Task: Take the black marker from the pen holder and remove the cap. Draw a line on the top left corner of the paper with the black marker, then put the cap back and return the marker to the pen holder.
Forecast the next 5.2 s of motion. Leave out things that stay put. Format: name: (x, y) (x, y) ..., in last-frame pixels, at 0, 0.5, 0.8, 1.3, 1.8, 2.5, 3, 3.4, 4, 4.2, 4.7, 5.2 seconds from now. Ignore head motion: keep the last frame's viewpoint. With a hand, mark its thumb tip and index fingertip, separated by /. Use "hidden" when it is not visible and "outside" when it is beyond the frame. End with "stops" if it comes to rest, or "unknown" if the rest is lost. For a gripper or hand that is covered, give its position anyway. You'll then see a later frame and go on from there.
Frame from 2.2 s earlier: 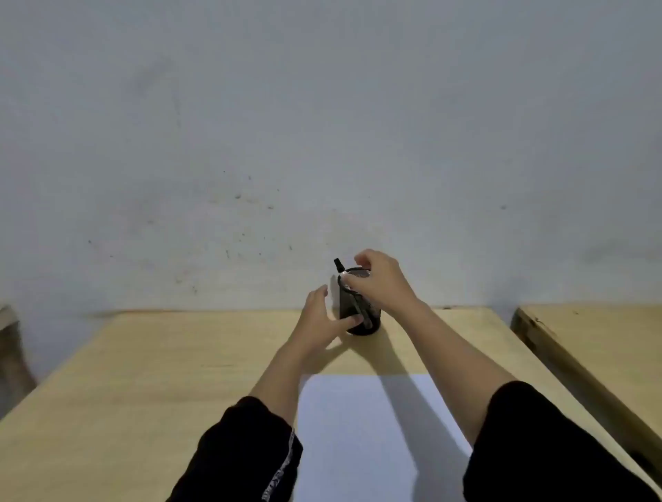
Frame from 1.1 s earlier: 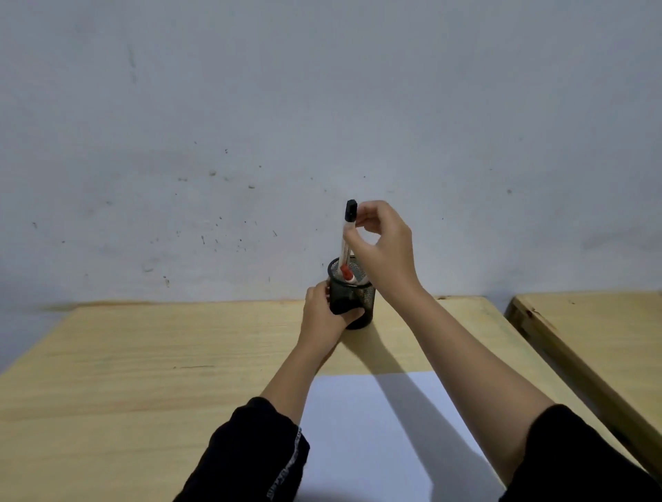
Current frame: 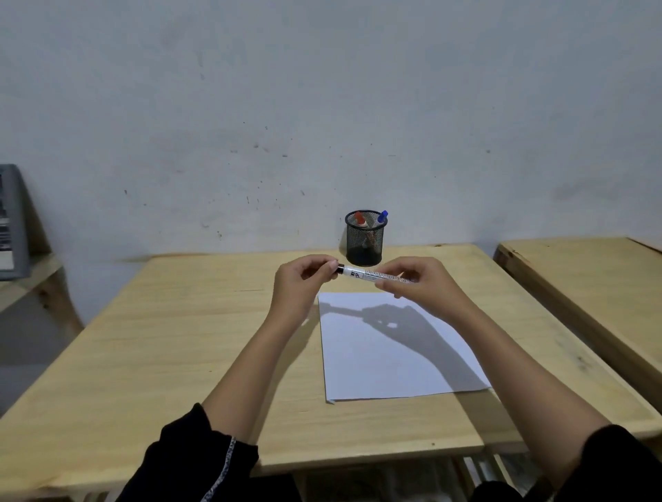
black marker: (372, 276) (394, 261) (382, 254) (394, 262) (388, 266) (347, 268) (346, 269) (351, 268) (376, 253) (384, 257) (395, 255) (408, 254)
black marker cap: (336, 268) (346, 265) (323, 264) (306, 281) (292, 295) (292, 295) (292, 295) (292, 295) (293, 294) (293, 293) (336, 258) (356, 261)
left hand: (335, 264)/(340, 264) (342, 265)/(347, 263) (318, 259)/(325, 273) (293, 296)/(290, 299) (333, 313)/(332, 299) (331, 327)/(333, 305) (332, 327)/(333, 305) (332, 326)/(333, 304) (324, 303)/(323, 288) (298, 295)/(299, 287) (332, 261)/(331, 255) (353, 263)/(354, 257)
right hand: (376, 284)/(373, 278) (370, 257)/(370, 256) (359, 255)/(360, 250) (372, 262)/(372, 259) (370, 262)/(369, 262) (324, 282)/(329, 279) (322, 284)/(327, 279) (328, 279)/(331, 277) (350, 257)/(349, 256) (357, 259)/(357, 258) (366, 252)/(366, 252) (380, 252)/(382, 252)

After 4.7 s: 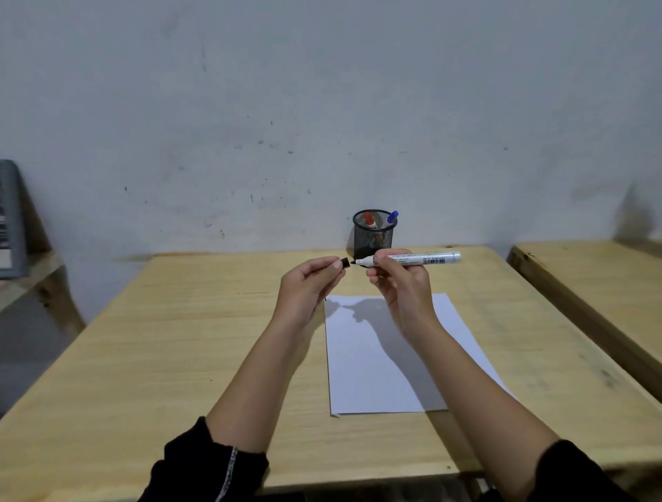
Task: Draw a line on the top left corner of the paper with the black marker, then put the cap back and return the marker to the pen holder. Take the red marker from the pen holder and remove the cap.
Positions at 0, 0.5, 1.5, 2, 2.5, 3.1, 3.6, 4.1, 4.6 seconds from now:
black marker: (407, 260) (421, 260) (400, 258) (384, 239) (410, 189) (385, 214) (379, 219) hidden hidden
black marker cap: (343, 263) (365, 266) (351, 251) (383, 199) (430, 163) (397, 196) (393, 204) hidden hidden
red marker cap: (368, 218) (368, 218) (368, 218) (368, 218) (368, 218) (368, 218) (368, 218) (363, 217) (370, 204)
left hand: (339, 266)/(338, 259) (361, 268)/(363, 261) (349, 254)/(350, 244) (387, 199)/(385, 198) (383, 242)/(363, 232) (384, 242)/(367, 227) stops
right hand: (376, 256)/(376, 257) (390, 257)/(393, 257) (402, 260)/(400, 249) (376, 250)/(376, 241) (402, 190)/(405, 182) (381, 214)/(383, 210) (391, 202)/(391, 197) (364, 218)/(362, 211) (371, 212)/(368, 209)

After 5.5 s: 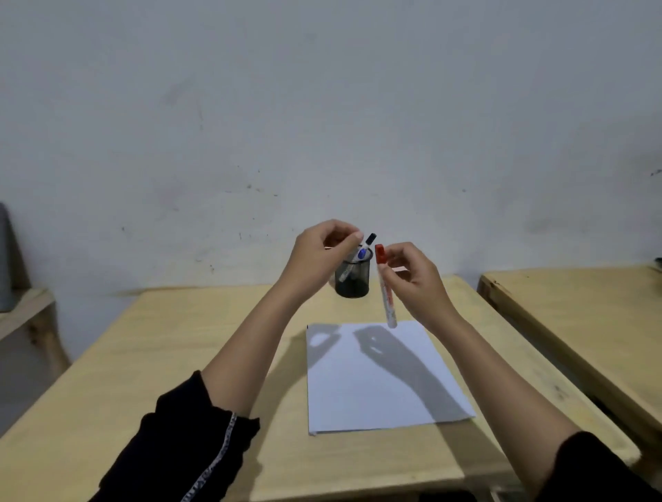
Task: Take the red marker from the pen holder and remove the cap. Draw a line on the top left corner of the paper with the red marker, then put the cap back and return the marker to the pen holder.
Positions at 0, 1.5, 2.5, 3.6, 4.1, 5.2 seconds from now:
red marker: (386, 287) (355, 286) (363, 292) (347, 297) (341, 299) (353, 297)
red marker cap: (381, 254) (313, 288) (280, 315) (283, 326) stops
left hand: (359, 233)/(361, 235) (310, 290)/(317, 280) (278, 315)/(280, 314) (319, 355)/(316, 343) (320, 356)/(317, 334) (320, 355)/(318, 333)
right hand: (380, 258)/(379, 256) (335, 280)/(334, 279) (336, 291)/(337, 285) (320, 303)/(322, 301) (315, 312)/(321, 310) (323, 300)/(328, 301)

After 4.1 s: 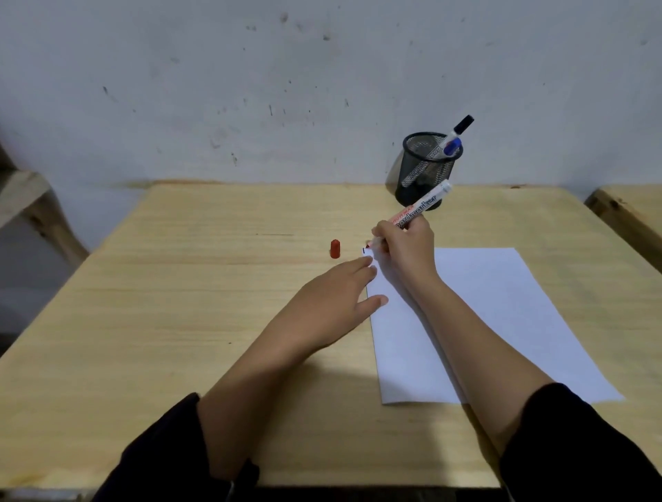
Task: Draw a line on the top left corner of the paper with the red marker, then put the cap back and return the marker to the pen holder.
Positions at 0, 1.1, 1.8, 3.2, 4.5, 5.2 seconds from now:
red marker: (410, 214) (427, 213) (441, 210) (435, 207) (438, 186) (469, 137)
red marker cap: (335, 248) (335, 248) (334, 241) (383, 214) (435, 133) (498, 112)
left hand: (386, 293)/(379, 260) (387, 291)/(380, 259) (336, 242)/(339, 242) (377, 218)/(380, 213) (420, 133)/(429, 132) (448, 180)/(426, 151)
right hand: (377, 231)/(387, 229) (390, 216)/(397, 217) (407, 201)/(405, 202) (393, 206)/(404, 205) (431, 189)/(437, 178) (463, 134)/(471, 121)

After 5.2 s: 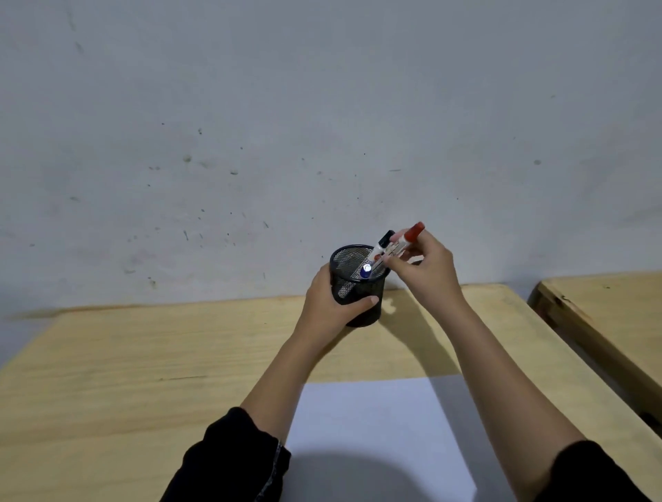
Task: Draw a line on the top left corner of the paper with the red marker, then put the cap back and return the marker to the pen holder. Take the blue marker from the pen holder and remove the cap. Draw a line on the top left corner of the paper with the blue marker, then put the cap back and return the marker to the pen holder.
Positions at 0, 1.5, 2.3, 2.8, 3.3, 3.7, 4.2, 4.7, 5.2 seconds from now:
red marker: (393, 252) (362, 280) stops
red marker cap: (414, 232) (360, 267) stops
blue marker: (357, 288) (382, 237) (394, 401) (368, 408) (383, 384) (353, 364) (387, 341) (372, 346) (344, 360)
blue marker cap: (366, 271) (411, 205) (376, 407) (286, 406) (294, 403) (272, 394) (234, 394) (241, 425) (241, 425)
left hand: (377, 298)/(354, 265) (372, 304)/(350, 278) (364, 381)/(370, 376) (281, 364)/(291, 361) (303, 377)/(313, 365) (281, 370)/(297, 365) (254, 387)/(259, 387) (262, 384)/(251, 354) (290, 440)/(275, 462)
right hand: (384, 253)/(389, 241) (389, 220)/(394, 211) (367, 399)/(361, 378) (385, 419)/(382, 395) (354, 366)/(352, 366) (330, 352)/(325, 352) (362, 329)/(358, 326) (350, 331)/(342, 336) (308, 367)/(316, 358)

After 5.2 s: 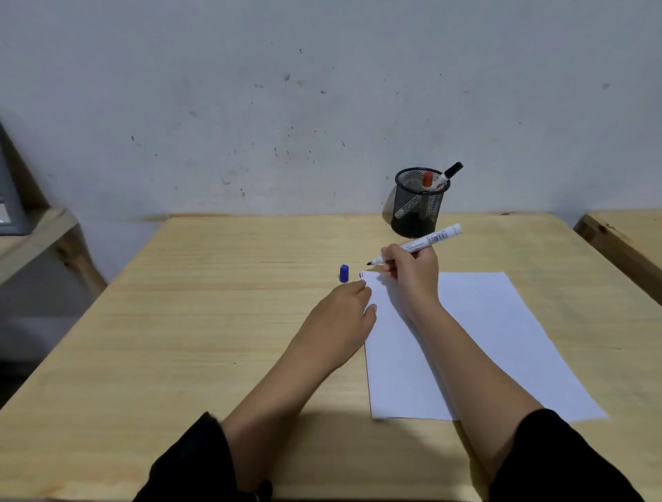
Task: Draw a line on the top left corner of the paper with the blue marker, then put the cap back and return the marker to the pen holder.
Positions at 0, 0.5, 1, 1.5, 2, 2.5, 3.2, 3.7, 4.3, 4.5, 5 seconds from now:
blue marker: (416, 244) (408, 243) (404, 243) (418, 242) (432, 240) (440, 224) (459, 225) (435, 209) (459, 163) (489, 148) (443, 179)
blue marker cap: (343, 273) (343, 273) (343, 273) (343, 273) (343, 273) (355, 231) (404, 238) (379, 205) (467, 114) (533, 117) (453, 150)
left hand: (372, 297)/(362, 310) (372, 296)/(366, 305) (374, 295)/(365, 305) (373, 293)/(363, 305) (351, 262)/(350, 246) (354, 226)/(353, 228) (398, 237)/(398, 232) (374, 203)/(371, 193) (414, 155)/(400, 139) (429, 203)/(404, 175) (434, 203)/(413, 182)
right hand: (384, 251)/(390, 245) (381, 255)/(389, 247) (378, 255)/(386, 249) (387, 249)/(394, 241) (399, 235)/(401, 234) (404, 217)/(407, 219) (416, 222)/(428, 226) (450, 202)/(447, 198) (445, 188)/(454, 177) (463, 155)/(478, 143) (434, 178)/(434, 174)

